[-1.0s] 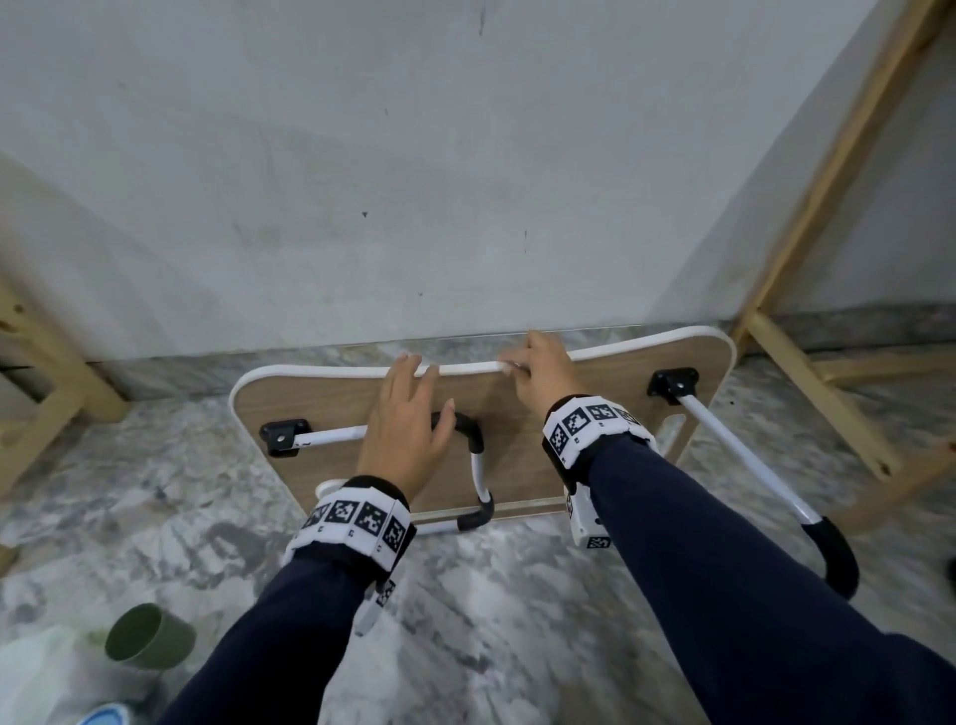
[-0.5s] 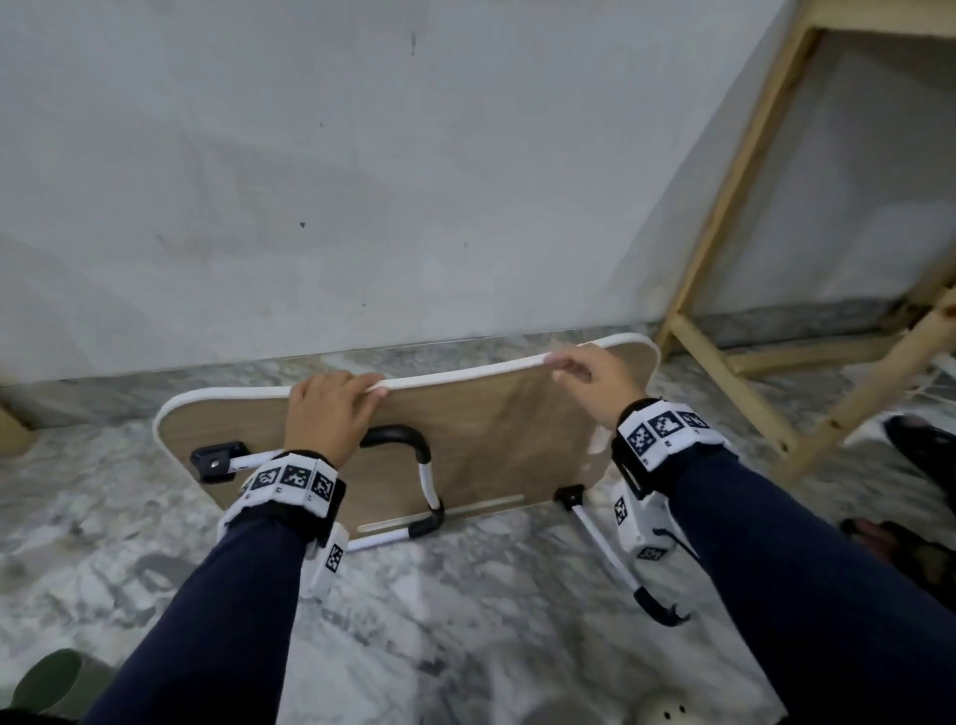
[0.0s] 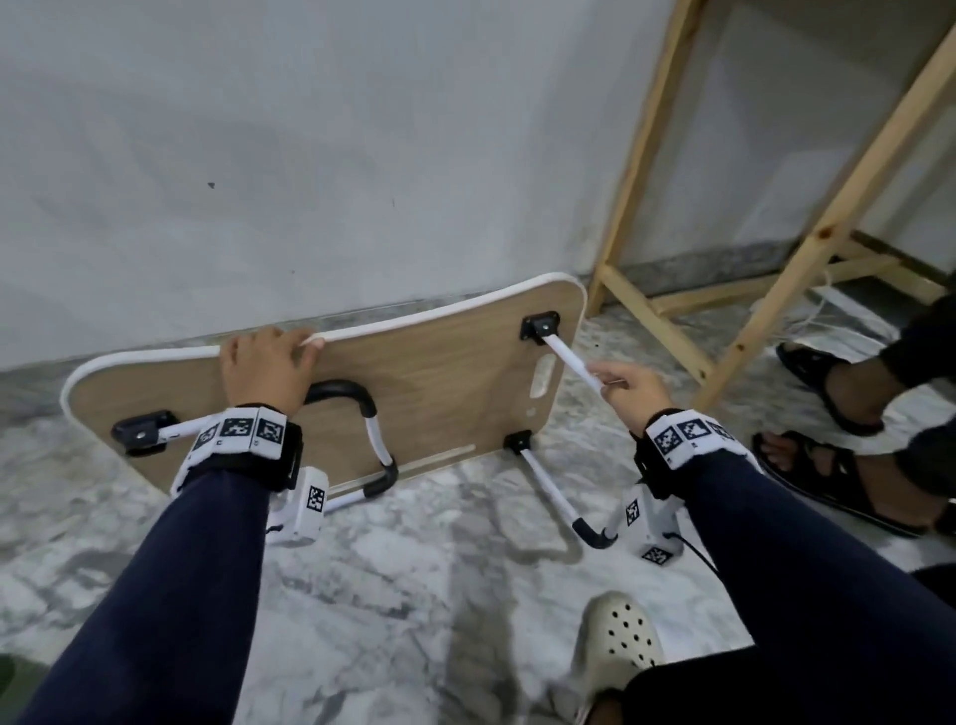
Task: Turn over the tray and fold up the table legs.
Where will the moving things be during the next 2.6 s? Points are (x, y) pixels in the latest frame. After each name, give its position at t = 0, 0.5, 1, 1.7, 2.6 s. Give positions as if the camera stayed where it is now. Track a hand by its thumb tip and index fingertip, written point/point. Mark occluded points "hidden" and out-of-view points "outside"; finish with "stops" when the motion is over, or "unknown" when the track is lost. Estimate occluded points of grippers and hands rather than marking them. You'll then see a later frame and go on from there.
wooden folding lap table: (351, 407) (352, 407) (352, 407) (369, 416) (359, 353)
left hand: (319, 341)/(309, 340) (317, 342)/(309, 337) (316, 337)/(309, 335) (319, 359)/(314, 351) (309, 290)/(311, 298)
right hand: (607, 390)/(585, 369) (501, 391)/(514, 372) (466, 436)/(498, 379) (443, 396)/(465, 358) (373, 288)/(369, 287)

